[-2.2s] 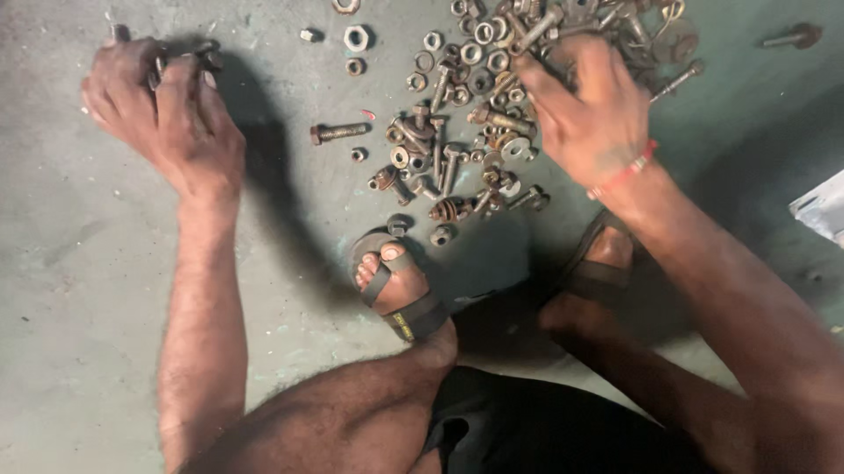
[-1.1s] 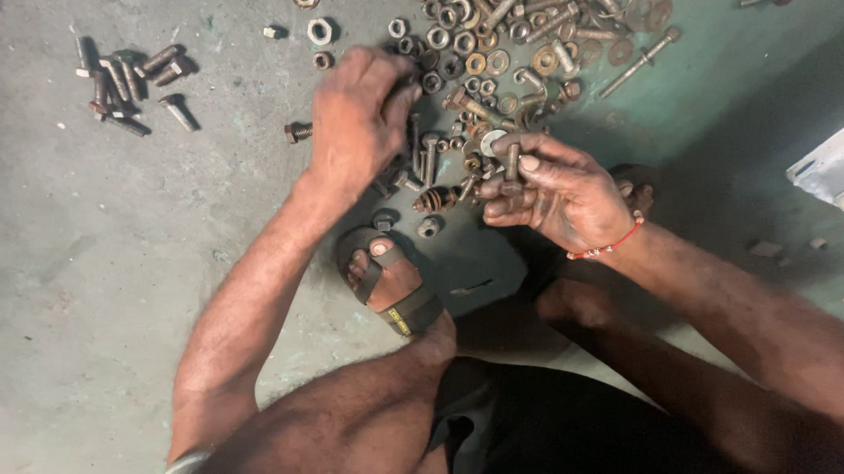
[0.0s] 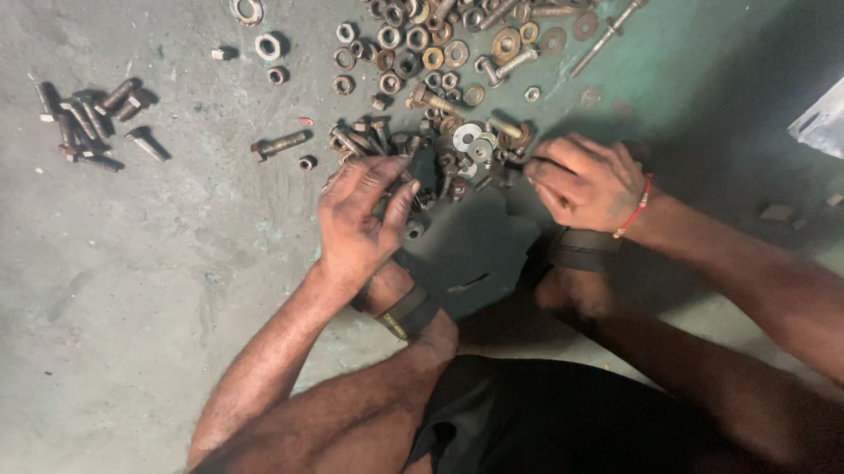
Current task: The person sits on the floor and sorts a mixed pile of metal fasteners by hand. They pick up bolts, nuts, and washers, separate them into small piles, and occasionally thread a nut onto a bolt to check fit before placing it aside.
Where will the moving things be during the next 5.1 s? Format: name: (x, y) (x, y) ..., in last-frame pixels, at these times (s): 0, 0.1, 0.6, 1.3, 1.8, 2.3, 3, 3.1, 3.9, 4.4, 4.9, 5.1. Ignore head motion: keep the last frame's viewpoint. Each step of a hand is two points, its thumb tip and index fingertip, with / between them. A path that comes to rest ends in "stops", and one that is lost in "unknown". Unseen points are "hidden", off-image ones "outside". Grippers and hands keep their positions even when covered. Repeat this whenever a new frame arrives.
short dark hex bolt: (411, 161) (412, 162) (404, 175) (394, 174) (397, 175) hidden hidden hidden hidden hidden hidden hidden
brownish flange bolt: hidden hidden hidden (538, 134) (554, 108) (554, 108) (554, 108) (554, 108) (554, 108) (554, 108) hidden hidden
steel hex bolt: hidden hidden hidden hidden (583, 148) (535, 170) (469, 220) (436, 221) (328, 204) (278, 246) (381, 206) (377, 202)
left hand: (411, 188)/(404, 163) (413, 193)/(403, 168) (405, 205)/(393, 183) (401, 198)/(386, 177) (399, 201)/(384, 181) (408, 183)/(407, 164) (451, 243)/(451, 223) (414, 238)/(415, 228) (320, 223)/(299, 207) (270, 229)/(231, 212) (374, 222)/(367, 204) (369, 212)/(363, 195)
right hand: (535, 169)/(534, 167) (545, 160)/(542, 151) (535, 140)/(543, 115) (549, 111)/(549, 97) (597, 120)/(579, 118) (553, 160)/(529, 143) (495, 213)/(480, 191) (522, 183)/(513, 162) (513, 179)/(512, 147) (465, 202)/(482, 183) (508, 138)/(492, 115) (529, 88)/(528, 44)

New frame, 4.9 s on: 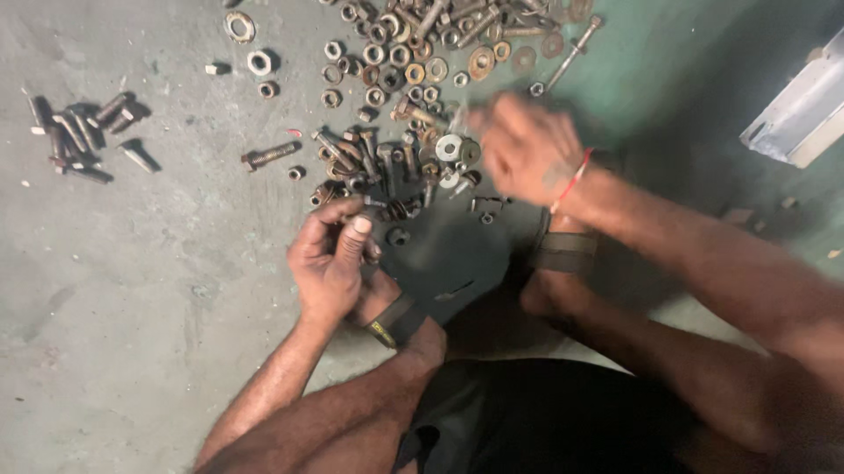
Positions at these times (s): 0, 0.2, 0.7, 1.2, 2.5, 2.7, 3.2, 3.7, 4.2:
steel hex bolt: (369, 208) (365, 204) (360, 208) (362, 206) (364, 204) (366, 201) (304, 192) (235, 182) hidden
left hand: (362, 223)/(356, 207) (357, 213)/(351, 198) (367, 212)/(360, 196) (368, 212)/(357, 193) (374, 218)/(359, 187) (375, 213)/(360, 179) (413, 210)/(390, 163) (238, 182)/(236, 169) (36, 117)/outside
right hand: (489, 140)/(474, 119) (507, 92)/(504, 51) (476, 115)/(478, 78) (456, 111)/(453, 66) (492, 26)/outside (474, 65)/(489, 8) (423, 145)/(458, 53) (434, 208)/(403, 173) (560, 127)/(545, 84)

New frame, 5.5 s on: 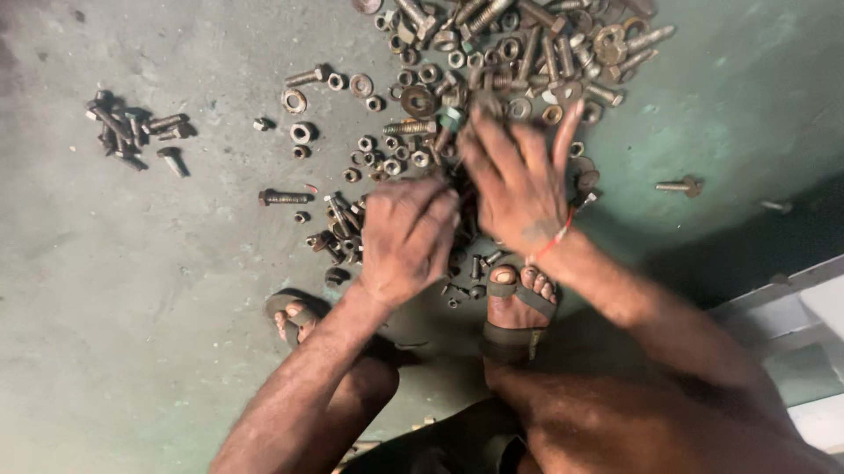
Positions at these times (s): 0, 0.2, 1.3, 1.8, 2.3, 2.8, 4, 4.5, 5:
dark steel bolt: hidden hidden hidden hidden hidden hidden hidden (544, 200) (522, 211)
left hand: (448, 216)/(452, 191) (444, 156)/(442, 120) (525, 105)/(534, 70) (489, 196)/(480, 171) (496, 219)/(496, 168) (461, 206)/(471, 214) (487, 217)/(500, 211) (506, 238)/(498, 202) (508, 236)/(493, 213)
right hand: (482, 173)/(468, 146) (481, 223)/(474, 210) (594, 133)/(594, 109) (567, 101)/(583, 75) (528, 210)/(535, 168) (574, 64)/(585, 41) (557, 107)/(563, 79) (574, 196)/(554, 179) (544, 215)/(531, 187)

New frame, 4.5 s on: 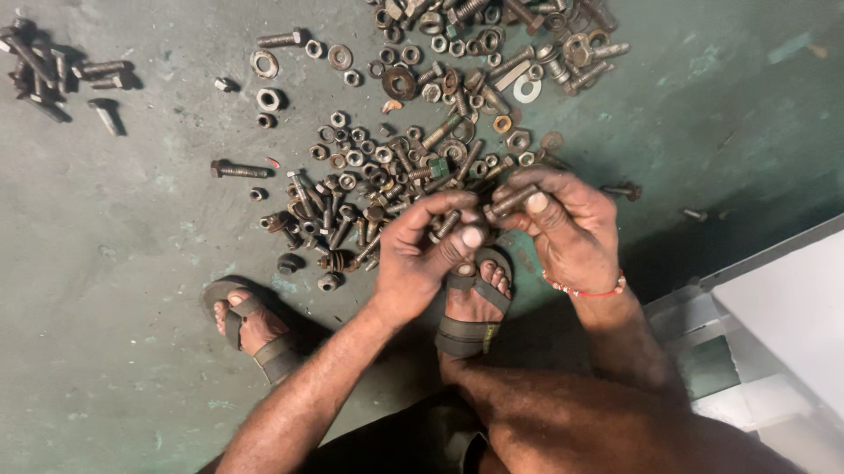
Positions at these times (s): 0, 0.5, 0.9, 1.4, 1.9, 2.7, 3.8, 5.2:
dark steel bolt: (512, 201) (491, 211) (494, 203) (284, 143) hidden hidden hidden hidden
grey hex bolt: hidden hidden hidden hidden hidden (403, 138) (442, 174) hidden
left hand: (473, 236)/(467, 201) (475, 235)/(464, 210) (475, 232)/(462, 201) (292, 150)/(279, 107) unknown
right hand: (539, 199)/(521, 181) (510, 216)/(500, 189) (501, 210)/(501, 188) (436, 214)/(437, 195) (475, 183)/(478, 167) (455, 173)/(459, 149) (457, 186)/(468, 170) (508, 165)/(510, 144)

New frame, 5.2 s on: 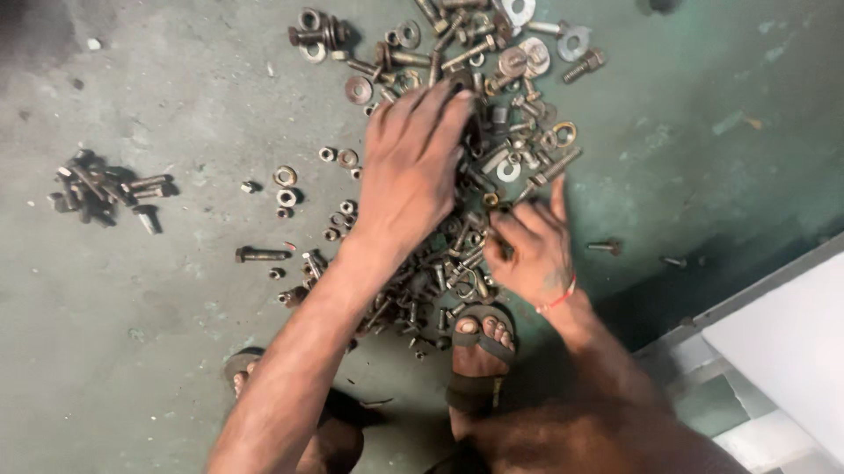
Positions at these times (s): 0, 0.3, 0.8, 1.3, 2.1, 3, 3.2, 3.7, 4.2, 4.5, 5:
thick brownish bolt: hidden hidden hidden hidden hidden (578, 68) (538, 100) (492, 54) (450, 209) (423, 236) (286, 233)
left hand: (444, 153)/(455, 102) (436, 194)/(453, 158) (418, 283)/(419, 259) (459, 288)/(460, 269) (449, 280)/(447, 263) (434, 272)/(430, 255) (431, 258)/(426, 240) (423, 261)/(418, 242) (446, 230)/(436, 195) (432, 246)/(428, 216) (279, 230)/(272, 207)
right hand: (496, 232)/(495, 215) (520, 220)/(534, 198) (591, 95)/(600, 75) (525, 81)/(554, 41) (444, 13)/outside (576, 17)/outside (526, 94)/(511, 78) (470, 65)/(470, 33) (470, 205)/(473, 180) (431, 247)/(447, 197) (469, 11)/outside

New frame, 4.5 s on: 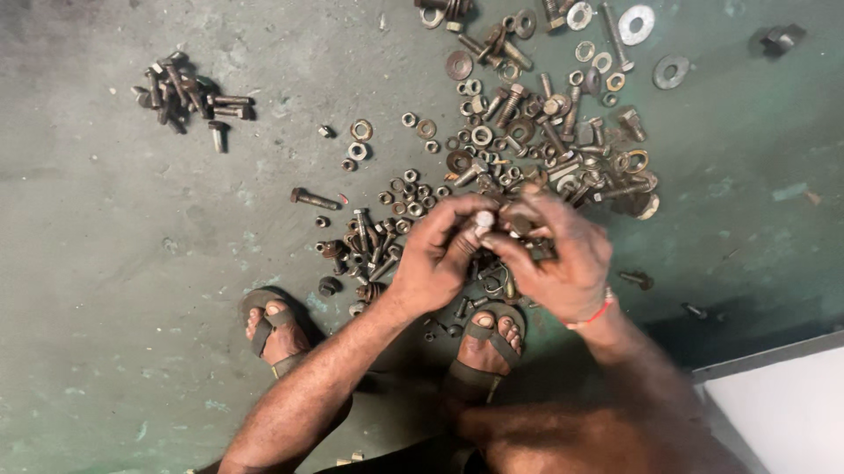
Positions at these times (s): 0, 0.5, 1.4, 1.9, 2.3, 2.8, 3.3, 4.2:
thick brownish bolt: (484, 221) (350, 185) hidden hidden hidden hidden hidden hidden
yellowish hex bolt: (553, 12) (553, 12) (513, 200) (395, 210) (184, 100) hidden hidden hidden
left hand: (485, 234)/(492, 204) (344, 180)/(344, 155) (471, 241)/(455, 197) (403, 203)/(397, 190) (181, 92)/(165, 73) (427, 180)/(428, 156) (466, 233)/(458, 212) (457, 244)/(464, 210)
right hand: (490, 234)/(526, 189) (588, 17)/outside (540, 202)/(536, 176) (493, 174)/(504, 164) (510, 110)/(511, 89) (518, 119)/(514, 105) (600, 192)/(605, 177) (532, 219)/(536, 202)

